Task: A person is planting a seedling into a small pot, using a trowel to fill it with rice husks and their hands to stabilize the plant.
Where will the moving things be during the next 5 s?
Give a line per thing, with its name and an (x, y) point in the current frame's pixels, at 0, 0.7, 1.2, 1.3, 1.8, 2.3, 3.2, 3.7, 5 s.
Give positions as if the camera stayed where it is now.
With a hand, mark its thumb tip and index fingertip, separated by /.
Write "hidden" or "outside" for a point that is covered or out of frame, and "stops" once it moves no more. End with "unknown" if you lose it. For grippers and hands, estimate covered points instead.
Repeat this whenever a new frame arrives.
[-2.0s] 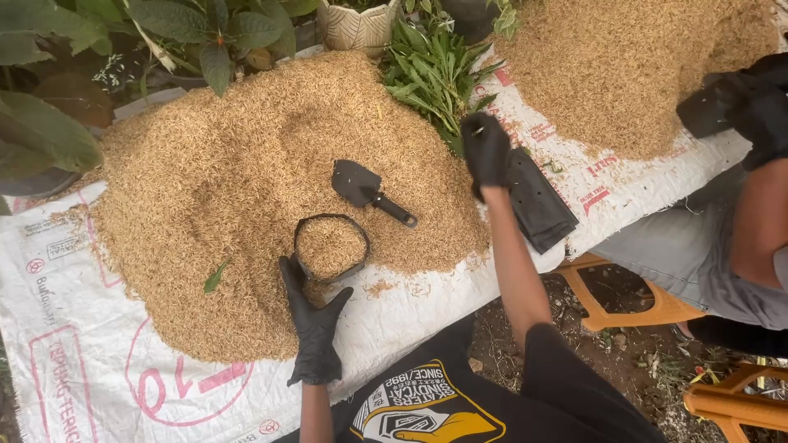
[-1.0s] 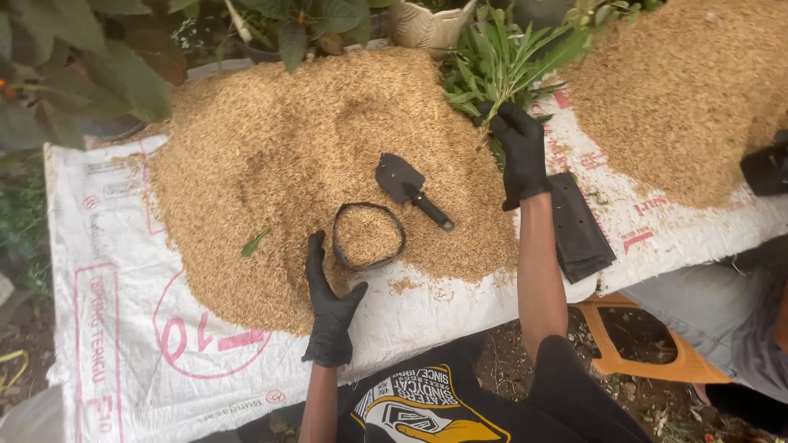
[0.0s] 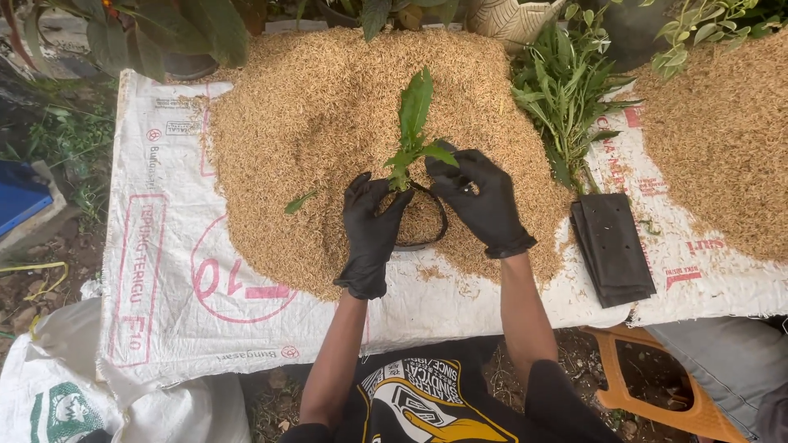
green leafy seedling: (412, 138) (432, 155) (417, 140) (436, 151) (434, 173) (424, 193) (425, 206) (422, 216) (417, 205)
left hand: (412, 194)/(395, 181) (414, 199)/(403, 183) (416, 193)/(403, 184) (418, 197)/(405, 185) (412, 252)/(408, 232) (417, 258)/(367, 184) (421, 251)/(372, 181) (424, 252)/(379, 188) (424, 252)/(383, 191)
right hand: (427, 180)/(431, 164) (413, 193)/(423, 166) (404, 184)/(421, 167) (412, 184)/(426, 178) (427, 197)/(426, 183) (420, 217)/(416, 186) (442, 222)/(442, 215) (453, 188)/(439, 182) (459, 176)/(439, 183)

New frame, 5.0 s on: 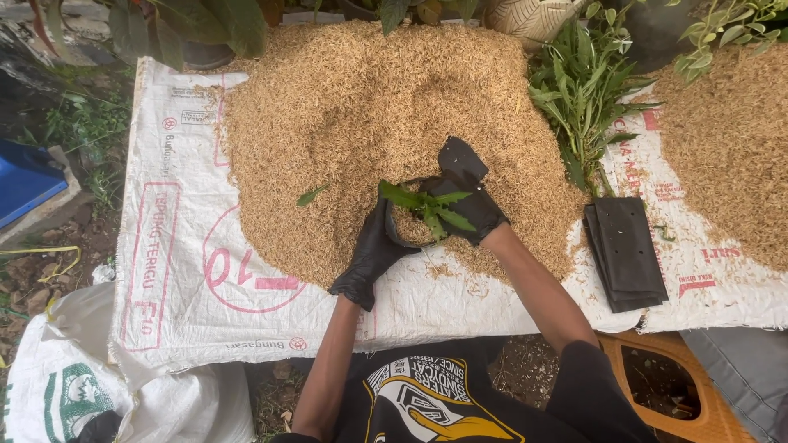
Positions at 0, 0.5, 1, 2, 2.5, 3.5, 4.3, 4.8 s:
black hand trowel: (468, 170) (468, 170) (468, 170) (468, 170) (484, 186) (463, 152) (482, 195) (551, 149)
left hand: (433, 253)/(393, 190) (421, 240)/(377, 178) (442, 252)/(401, 187) (422, 225)/(411, 204) (426, 217)/(412, 193) (423, 218)/(409, 193) (423, 215)/(397, 170) (432, 218)/(400, 170)
right hand: (469, 177)/(449, 183) (460, 190)/(445, 189) (424, 223)/(423, 202) (466, 191)/(466, 178) (491, 209)/(493, 194) (469, 179)/(474, 168) (511, 227)/(509, 209) (506, 184)/(504, 167)

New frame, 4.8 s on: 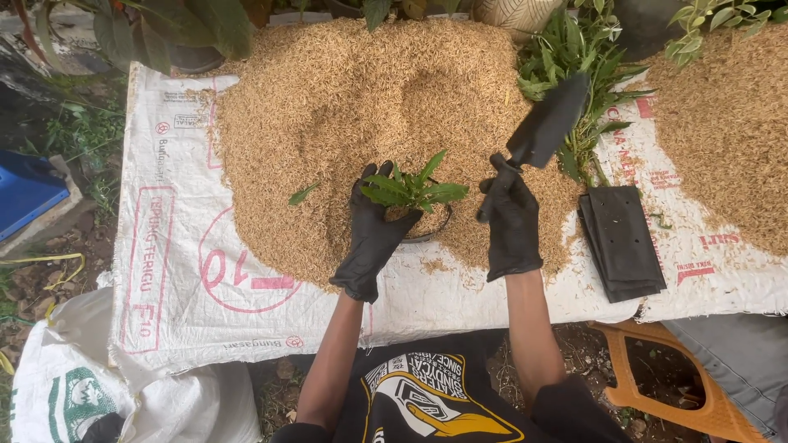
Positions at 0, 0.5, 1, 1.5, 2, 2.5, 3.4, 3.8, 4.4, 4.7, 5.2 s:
black hand trowel: (536, 137) (497, 194) (491, 197) (490, 225) (474, 251) (504, 232) (497, 220) (474, 231) (461, 261) (470, 266) (493, 227)
left hand: (423, 212)/(389, 165) (417, 204)/(379, 166) (375, 175)/(375, 161) (386, 186)/(373, 167) (414, 203)/(384, 161) (417, 205)/(367, 160) (416, 206)/(380, 159) (419, 203)/(411, 184) (415, 201)/(406, 182) (412, 206)/(409, 198) (413, 207)/(384, 166)
right hand: (494, 174)/(493, 158) (438, 206)/(445, 187) (451, 201)/(457, 184) (460, 232)/(461, 218) (447, 246)/(450, 229) (443, 227)/(450, 209) (466, 211)/(469, 203) (456, 221)/(460, 216) (438, 230)/(443, 224) (453, 234)/(457, 226) (463, 209)/(467, 201)

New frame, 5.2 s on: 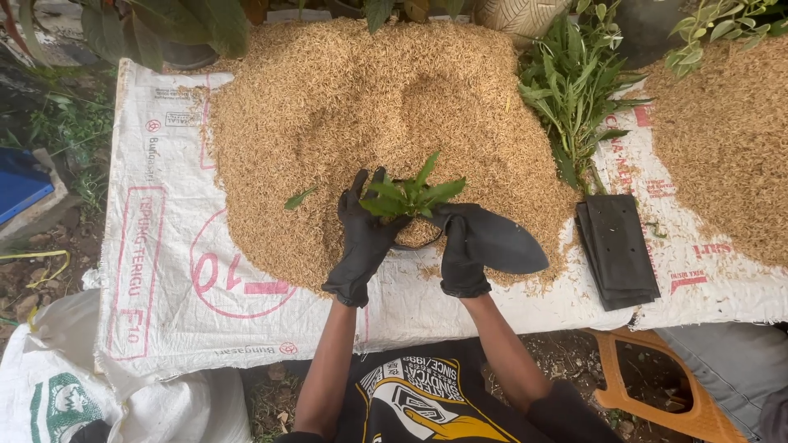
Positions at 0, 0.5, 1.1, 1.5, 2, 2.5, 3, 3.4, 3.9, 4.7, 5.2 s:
black hand trowel: (490, 236) (498, 251) (480, 251) (472, 261) (494, 259) (496, 248) (500, 208) (504, 211) (508, 203) (495, 241) (498, 250)
left hand: (410, 214)/(381, 172) (409, 214)/(382, 177) (409, 212)/(404, 208) (406, 209)/(403, 203) (410, 208)/(400, 195) (412, 213)/(400, 192) (399, 193)/(378, 169) (400, 201)/(386, 173) (394, 197)/(388, 175) (408, 183)/(396, 157) (398, 205)/(382, 179)
right hand: (460, 217)/(464, 209) (476, 240)/(480, 231) (469, 227)/(474, 216) (465, 234)/(471, 222) (475, 231)/(481, 218) (477, 218)/(485, 206) (479, 190)/(485, 177) (477, 193)/(483, 181) (471, 182)/(481, 166) (474, 199)/(480, 185) (504, 241)/(510, 229)

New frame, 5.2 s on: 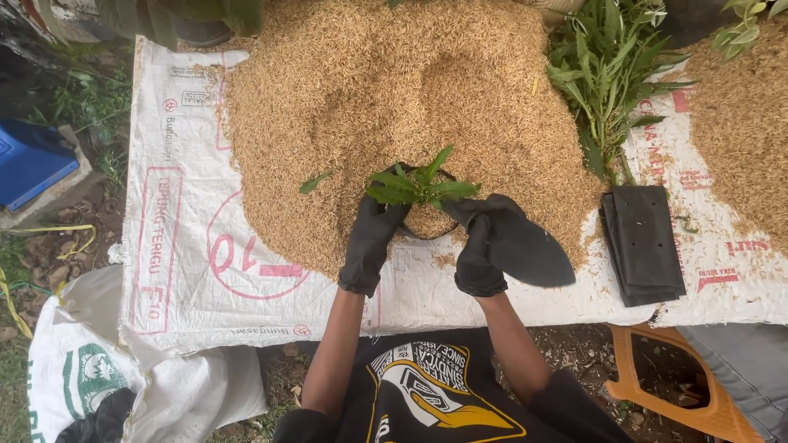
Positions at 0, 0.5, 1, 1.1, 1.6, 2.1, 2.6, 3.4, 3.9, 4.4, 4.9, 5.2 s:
black hand trowel: (515, 244) (519, 264) (472, 264) (482, 256) (509, 248) (508, 253) (499, 251) (518, 224) (507, 192) (500, 170) (522, 213) (514, 202)
left hand: (413, 194)/(397, 166) (395, 212)/(381, 192) (394, 210)/(387, 200) (391, 211)/(384, 198) (418, 244)/(417, 237) (419, 241)/(414, 236) (420, 236)/(415, 224) (418, 205)/(409, 205) (421, 207)/(412, 207) (420, 204)/(412, 198) (423, 208)/(407, 187) (424, 202)/(416, 194)
right hand: (522, 234)/(529, 221) (511, 240)/(518, 228) (458, 213)/(468, 202) (458, 212)/(468, 201) (464, 232)/(477, 221) (458, 242)/(469, 230) (463, 234)/(476, 222) (487, 205)/(504, 192) (484, 173)/(497, 158) (478, 153)/(492, 139) (481, 179)/(493, 166) (472, 173)/(484, 161)

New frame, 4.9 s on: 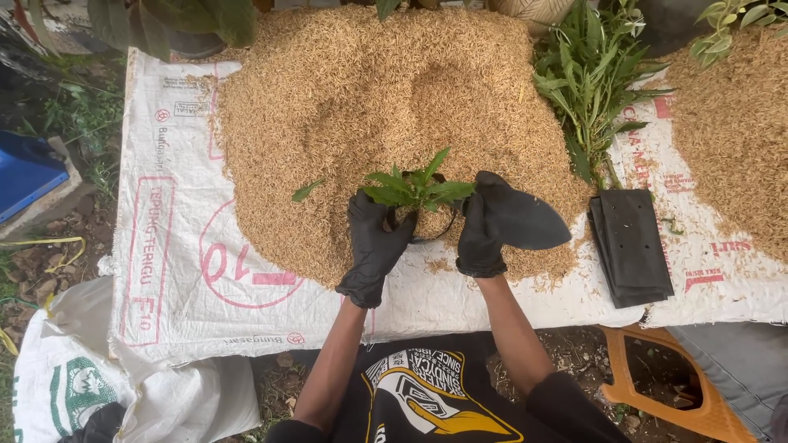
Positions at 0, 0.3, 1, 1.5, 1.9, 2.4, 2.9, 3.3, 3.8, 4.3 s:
black hand trowel: (515, 215) (506, 204) (494, 232) (511, 221) (503, 225) (501, 229) (490, 230) (507, 240) (481, 243) (473, 256)
left hand: (418, 211)/(401, 191) (418, 205)/(411, 198) (417, 204)/(409, 200) (416, 205)/(409, 202) (414, 207)/(406, 206) (413, 211)/(402, 200) (417, 246)/(416, 240) (415, 248)/(414, 232) (397, 235)/(396, 230) (399, 233)/(394, 230)
right hand: (474, 182)/(485, 169) (465, 177)/(476, 164) (461, 202)/(471, 191) (477, 208)/(487, 197) (464, 209)/(473, 199) (463, 218)/(472, 208) (455, 226)/(467, 212) (455, 233)/(466, 223) (422, 218)/(435, 207) (460, 212)/(462, 201)

